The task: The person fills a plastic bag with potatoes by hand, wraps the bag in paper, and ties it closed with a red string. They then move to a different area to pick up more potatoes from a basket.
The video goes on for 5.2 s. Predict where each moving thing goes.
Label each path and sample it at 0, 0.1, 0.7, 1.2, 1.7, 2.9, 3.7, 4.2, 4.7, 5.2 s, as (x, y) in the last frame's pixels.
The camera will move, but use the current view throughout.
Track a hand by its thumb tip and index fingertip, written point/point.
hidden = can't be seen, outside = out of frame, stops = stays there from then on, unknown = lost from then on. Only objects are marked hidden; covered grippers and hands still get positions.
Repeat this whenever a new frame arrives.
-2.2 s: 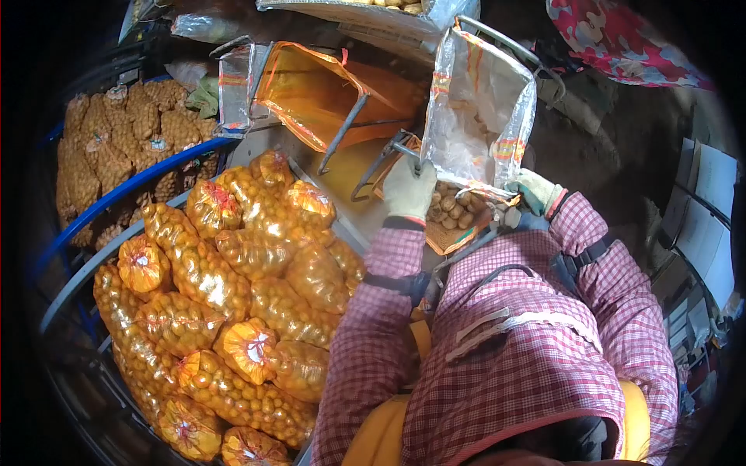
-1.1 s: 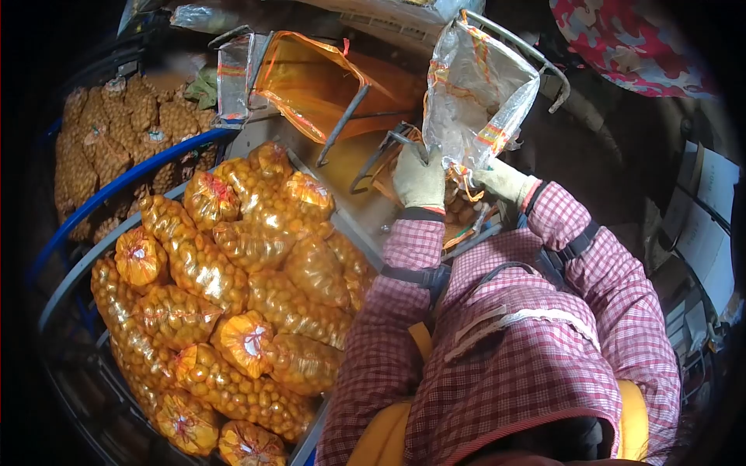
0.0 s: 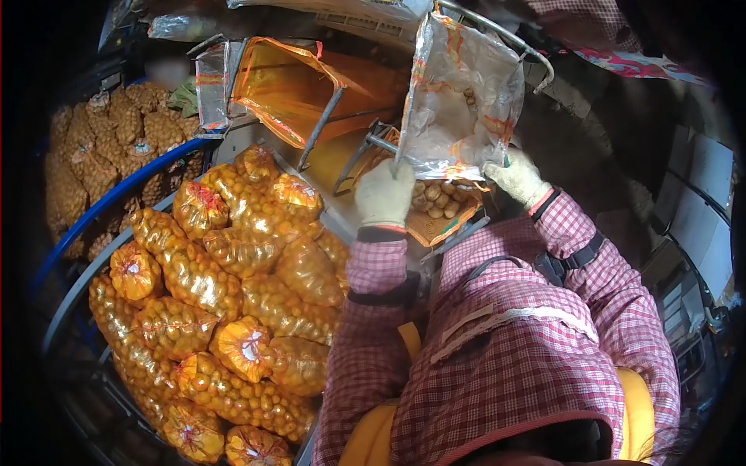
nearly empty clear plastic bag with orange stripes: (462, 103) (454, 110) (442, 92) (442, 92) (447, 94) stops
left hand: (404, 163)/(398, 171) (391, 162)/(385, 162) (366, 135)/(365, 125) (371, 120)/(373, 116) (373, 118)/(377, 119) (375, 113)/(386, 112) (375, 124)/(379, 122) (377, 127)/(379, 122) stops
right hand: (484, 166)/(482, 162) (470, 175)/(470, 169) (461, 160)/(461, 164) (461, 157)/(459, 163) (468, 162)/(465, 165) (467, 147)/(458, 150) (453, 168)/(457, 161) (456, 166)/(455, 170) (450, 148)/(440, 153) (449, 164)/(443, 162)

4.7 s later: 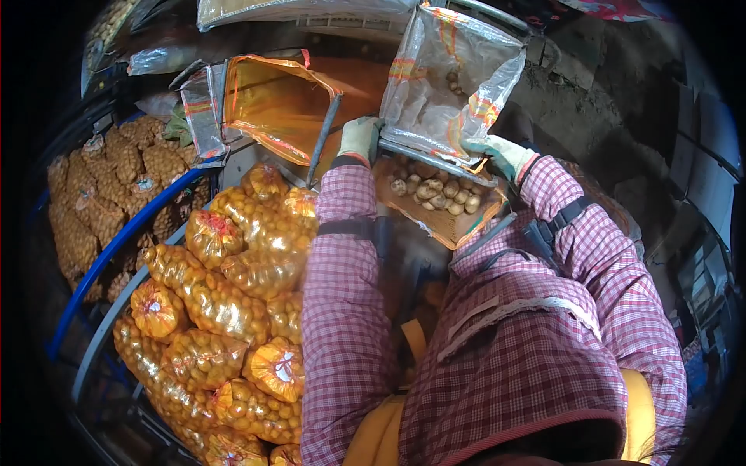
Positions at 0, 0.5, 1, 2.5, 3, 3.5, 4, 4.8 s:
clear orange-striped bag full of potatoes: hidden hidden hidden (631, 253) (627, 271) (604, 243) (603, 244) (578, 199)
left hand: (382, 137)/(386, 129) (383, 136)/(386, 130) (367, 116)/(380, 114) (652, 194)/(645, 190) (682, 246)/(676, 239) (667, 243)/(666, 234) (644, 222)/(646, 213) (610, 200)/(615, 197)
right hand: (465, 144)/(454, 151) (463, 159)/(457, 158) (524, 145)/(511, 145) (634, 287)/(628, 282) (616, 287)/(615, 280) (587, 261)/(587, 253) (582, 272)/(580, 265) (562, 265)/(553, 261)

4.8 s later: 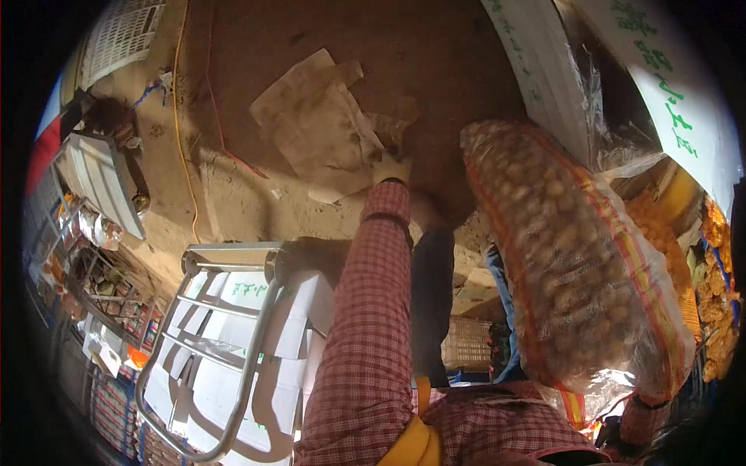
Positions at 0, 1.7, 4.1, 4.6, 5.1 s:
clear orange-striped bag full of potatoes: (571, 262) (582, 281) hidden hidden hidden
dirty sheet of paper: (317, 122) (375, 155) outside outside (445, 412)
left hand: (406, 155)/(382, 151) (335, 199)/(337, 194) unknown
right hand: (668, 348)/(673, 331) (665, 314)/(662, 291) unknown

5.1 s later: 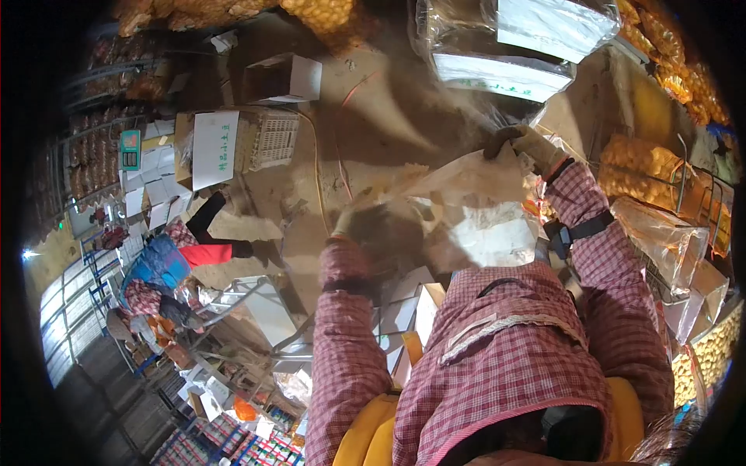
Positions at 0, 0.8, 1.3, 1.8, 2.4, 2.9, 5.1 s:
clear orange-striped bag full of potatoes: (536, 192) (536, 192) (536, 192) (536, 192) (536, 192) (536, 192) (599, 159)
dirty sheet of paper: (460, 210) (492, 175) (527, 171) (514, 160) (529, 203) (600, 194) (576, 218)
left hand: (378, 204)/(377, 189) (445, 159)/(443, 153) (535, 193)/(495, 163) (520, 188)/(480, 166) (486, 186)/(483, 182) (517, 169)/(515, 171) (520, 165)/(511, 156)
right hand: (508, 154)/(492, 151) (540, 171)/(522, 165) (547, 173)/(536, 167) (529, 185)/(512, 180) (556, 183)/(542, 177) (624, 212)/(613, 199) (592, 183)/(584, 182)

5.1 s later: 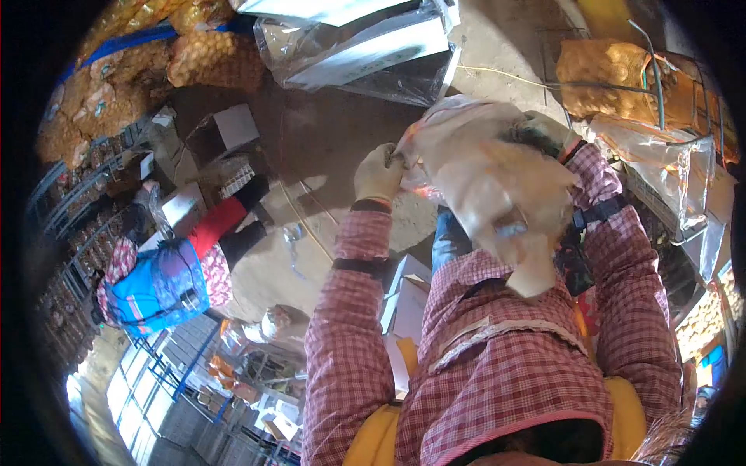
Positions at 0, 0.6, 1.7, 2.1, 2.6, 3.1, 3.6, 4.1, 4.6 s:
clear orange-striped bag full of potatoes: (434, 140) (445, 146) (475, 135) (482, 134) (479, 149) (483, 149) (489, 146) (489, 152) (482, 151)
dirty sheet of paper: (501, 186) (482, 172) (506, 180) (513, 179) (505, 187) (538, 185) (540, 185) (524, 191) (475, 163)
left hand: (400, 157)/(392, 148) (426, 201)/(417, 206) (475, 180)/(456, 136) (481, 183)/(454, 140) (478, 183)/(455, 141) (491, 216)/(491, 174) (508, 207)/(501, 168) (490, 205)/(496, 172) (487, 205)/(499, 186)
right hand: (511, 133)/(502, 134) (503, 132)/(494, 128) (511, 153)/(506, 150) (524, 166)/(525, 147) (544, 247)/(538, 240) (552, 199)/(563, 181) (520, 225)/(515, 232) (534, 220)/(521, 224) (512, 238)/(506, 244)

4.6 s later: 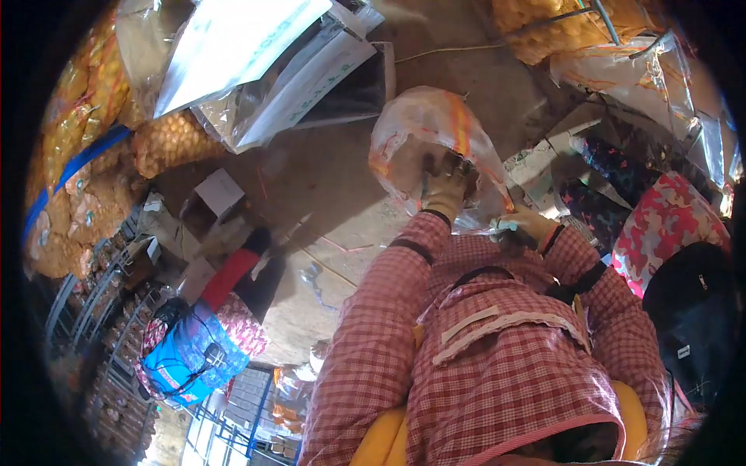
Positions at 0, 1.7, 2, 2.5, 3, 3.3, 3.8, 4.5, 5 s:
clear orange-striped bag full of potatoes: (434, 146) (440, 150) (432, 163) (430, 169) (437, 157) (426, 160) (427, 157) (400, 167) (397, 146)
dirty sheet of paper: (422, 167) (448, 282) (448, 282) (448, 282) hidden hidden hidden hidden hidden
red string: hidden (515, 132) (454, 214) (424, 248) (428, 248) (392, 256) (400, 248) (405, 224) (369, 239)
left hand: (466, 193)/(471, 169) (437, 208)/(450, 210) (413, 250)/(423, 249) (391, 277)/(401, 266) (424, 283)/(430, 274) (387, 291)/(379, 271) (385, 282)/(379, 256) (396, 238)/(395, 226) (360, 267)/(372, 266)
right hand: (499, 220)/(495, 227) (537, 124)/(536, 132) (472, 237)/(476, 240) (458, 189)/(459, 194) (453, 178)/(455, 184) (451, 176)/(450, 184) (418, 188)/(418, 193) (441, 189)/(442, 207) (384, 161)/(385, 168)

